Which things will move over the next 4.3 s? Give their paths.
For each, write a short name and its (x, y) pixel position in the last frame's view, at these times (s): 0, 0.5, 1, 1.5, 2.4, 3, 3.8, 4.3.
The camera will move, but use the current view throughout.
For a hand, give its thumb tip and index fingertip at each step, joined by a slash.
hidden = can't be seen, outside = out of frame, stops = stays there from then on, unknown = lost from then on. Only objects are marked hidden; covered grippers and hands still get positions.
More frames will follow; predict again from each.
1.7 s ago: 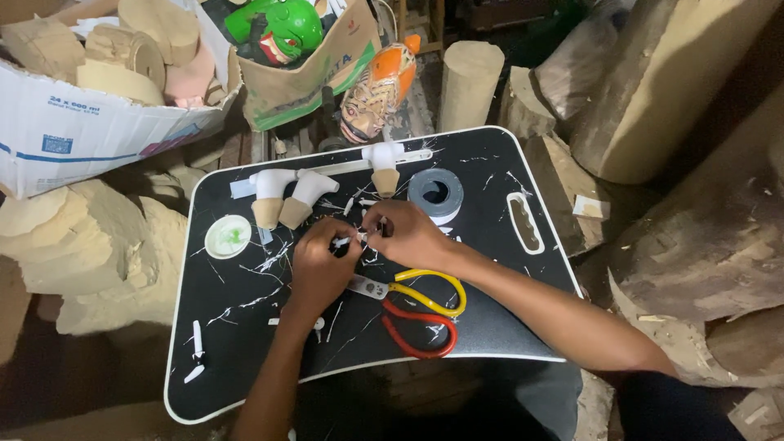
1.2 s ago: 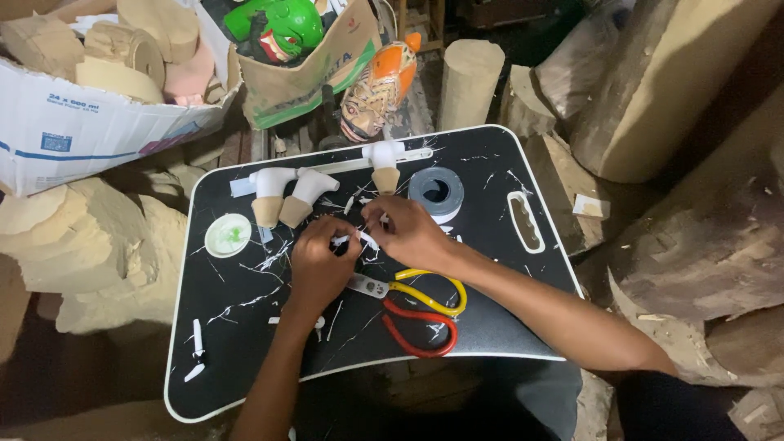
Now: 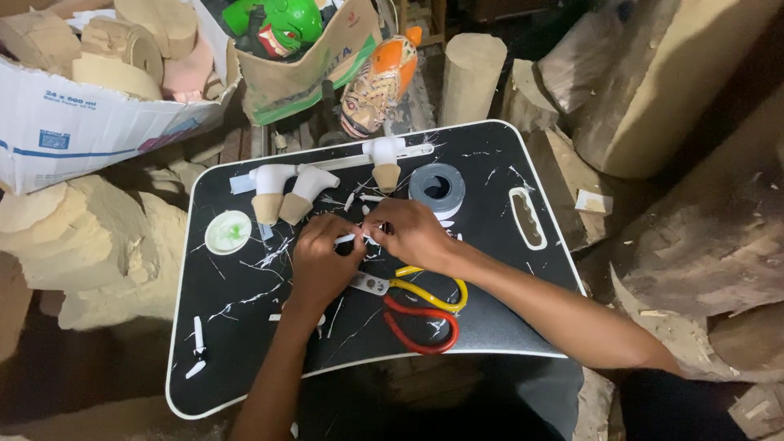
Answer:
scissors with red and yellow handles: (391, 290) (391, 290) (391, 290) (391, 290) (391, 290) (390, 291) (399, 278) (429, 229)
small white jointed puppet arm: (354, 236) (351, 237) (351, 232) (341, 226) (344, 235) (321, 212) (303, 205) (304, 206)
left hand: (359, 234)/(356, 234) (359, 236)/(354, 236) (356, 232)/(354, 229) (344, 228)/(346, 217) (348, 225)/(351, 226) (321, 211)/(319, 201) (312, 210)/(292, 196) (313, 210)/(293, 193)
right hand: (369, 229)/(364, 226) (364, 233)/(359, 233) (369, 214)/(360, 213) (368, 222)/(357, 219) (367, 207)/(362, 201) (408, 303)/(405, 276) (422, 310)/(430, 288) (452, 266)/(441, 203)

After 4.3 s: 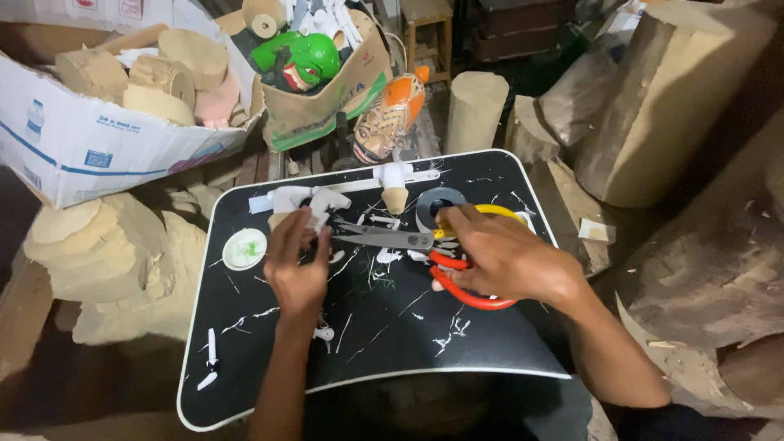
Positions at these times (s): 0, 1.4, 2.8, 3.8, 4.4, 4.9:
scissors with red and yellow handles: (434, 245) (408, 247) (404, 249) (409, 223) (411, 225) (442, 249)
small white jointed puppet arm: (318, 222) (341, 238) (348, 245) (365, 249) (365, 253) (356, 248)
left hand: (327, 226)/(310, 210) (349, 236)/(347, 221) (353, 240)/(357, 225) (379, 254)/(365, 227) (364, 252)/(365, 248) (353, 246)/(354, 244)
right hand: (455, 278)/(445, 220) (418, 279)/(418, 233) (403, 280)/(411, 230) (410, 253)/(416, 208) (408, 252)/(408, 208) (456, 279)/(449, 227)

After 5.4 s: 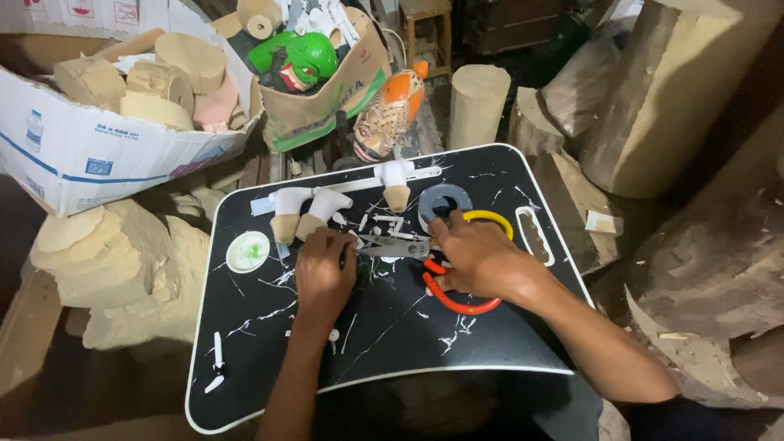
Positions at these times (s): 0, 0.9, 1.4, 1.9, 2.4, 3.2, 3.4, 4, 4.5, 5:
scissors with red and yellow handles: (430, 250) (408, 249) (404, 249) (404, 249) (405, 248) (405, 230) (404, 229) (407, 228) (401, 233) (399, 277)
small white jointed puppet arm: (355, 244) (349, 242) (348, 243) (349, 244) (351, 244) (359, 260) (360, 257) (357, 260) (323, 248) (332, 240)
left hand: (352, 245)/(352, 242) (355, 243)/(356, 241) (353, 241)/(352, 239) (353, 242)/(353, 241) (356, 242)/(354, 241) (336, 236)/(331, 238) (355, 241)/(344, 255) (362, 263)/(361, 251) (323, 241)/(327, 235) (334, 239)/(334, 234)
right hand: (443, 284)/(438, 228) (415, 283)/(411, 231) (412, 283)/(404, 230) (410, 284)/(406, 230) (413, 284)/(407, 231) (408, 261)/(412, 217) (407, 259)/(411, 215) (407, 254)/(411, 210) (406, 263)/(406, 222) (408, 302)/(408, 270)

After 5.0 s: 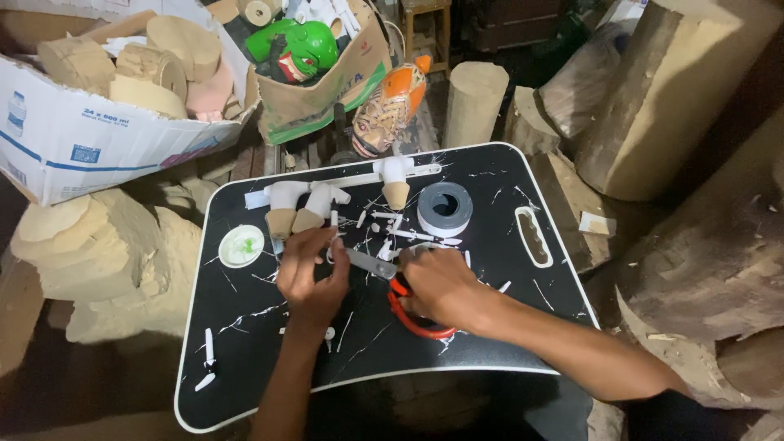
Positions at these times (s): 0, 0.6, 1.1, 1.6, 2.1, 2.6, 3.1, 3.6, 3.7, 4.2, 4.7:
small white jointed puppet arm: (333, 238) (398, 243) (405, 240) (401, 237) hidden hidden hidden hidden hidden hidden hidden
small white jointed puppet arm: (208, 360) (208, 360) (208, 360) (208, 360) (193, 356) (269, 336) (306, 316) (344, 242) (347, 238) (329, 243) (325, 245)
left hand: (336, 237)/(336, 232) (391, 244)/(396, 231) (364, 238)/(369, 231) (363, 240)/(364, 235) (209, 327)/(191, 328) (272, 337)/(279, 324) (302, 324)/(305, 307) (340, 250)/(345, 236) (338, 249)/(344, 234) (332, 238)/(330, 226) (330, 248)/(326, 242)
right hand: (408, 302)/(408, 269) (400, 307)/(404, 282) (421, 263)/(422, 250) (411, 249)/(414, 241) (404, 243)/(412, 234) (399, 247)/(411, 236) (405, 243)/(413, 234) (407, 241)/(411, 230) stops

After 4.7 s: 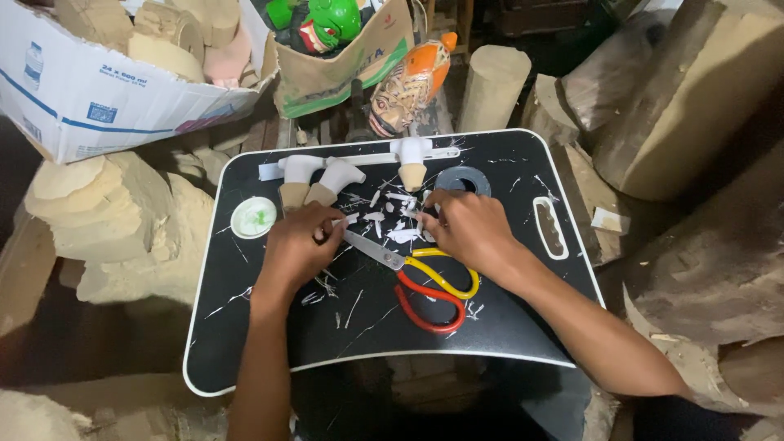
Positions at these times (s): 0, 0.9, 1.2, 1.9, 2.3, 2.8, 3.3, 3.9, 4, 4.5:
gray spool of white thread: (462, 185) (462, 191) (462, 190) (388, 208) (392, 204) (465, 163) (483, 184) (493, 182) stops
short piece of white thread: hidden hidden hidden hidden hidden (369, 220) (366, 221) (392, 220) (377, 224) (375, 223)
left hand: (347, 225)/(343, 219) (339, 221)/(337, 219) (348, 224)/(345, 220) (369, 239)/(356, 201) (402, 257)/(400, 250) (365, 236)/(373, 238) (356, 228)/(368, 231) (377, 237)/(380, 233) (372, 229)/(377, 226) (375, 227)/(378, 224)
right hand: (426, 218)/(429, 207) (457, 209)/(460, 193) (456, 214)/(462, 198) (406, 246)/(402, 218) (404, 246)/(405, 219) (451, 197)/(461, 179) (472, 201)/(481, 188) (424, 216)/(409, 212) (442, 192)/(429, 186) (443, 185)/(434, 166)

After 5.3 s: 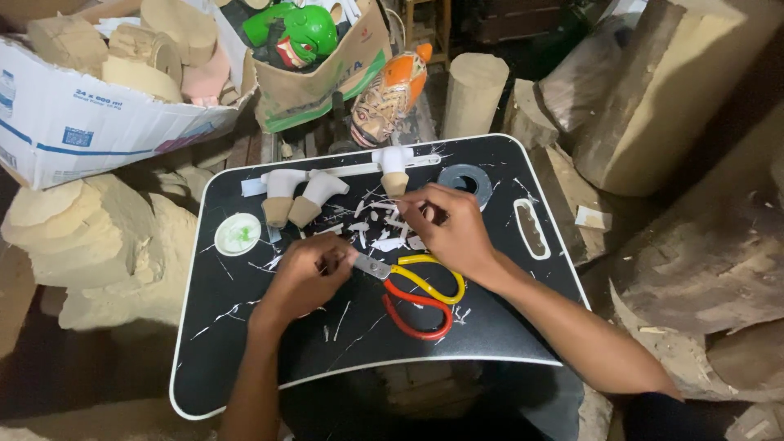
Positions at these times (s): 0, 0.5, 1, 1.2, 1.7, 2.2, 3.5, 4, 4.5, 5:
short piece of white thread: (353, 251) (356, 267) (337, 232) (338, 231) (341, 235) (365, 250) (364, 233) (370, 254) stops
left hand: (355, 262)/(356, 256) (354, 273)/(356, 270) (337, 234)/(335, 226) (340, 233)/(333, 220) (339, 234)/(334, 228) (362, 250)/(362, 244) (341, 235)/(345, 231) (349, 239)/(355, 236) (363, 260)/(365, 256) (361, 253)/(360, 244)
right hand: (402, 209)/(395, 202) (403, 210)/(397, 201) (397, 217)/(390, 212) (396, 223)/(388, 218) (385, 236)/(382, 232) (371, 249)/(367, 249) (387, 230)/(375, 225) (386, 239)/(369, 246) (374, 252)/(367, 251) (376, 251)/(367, 244)

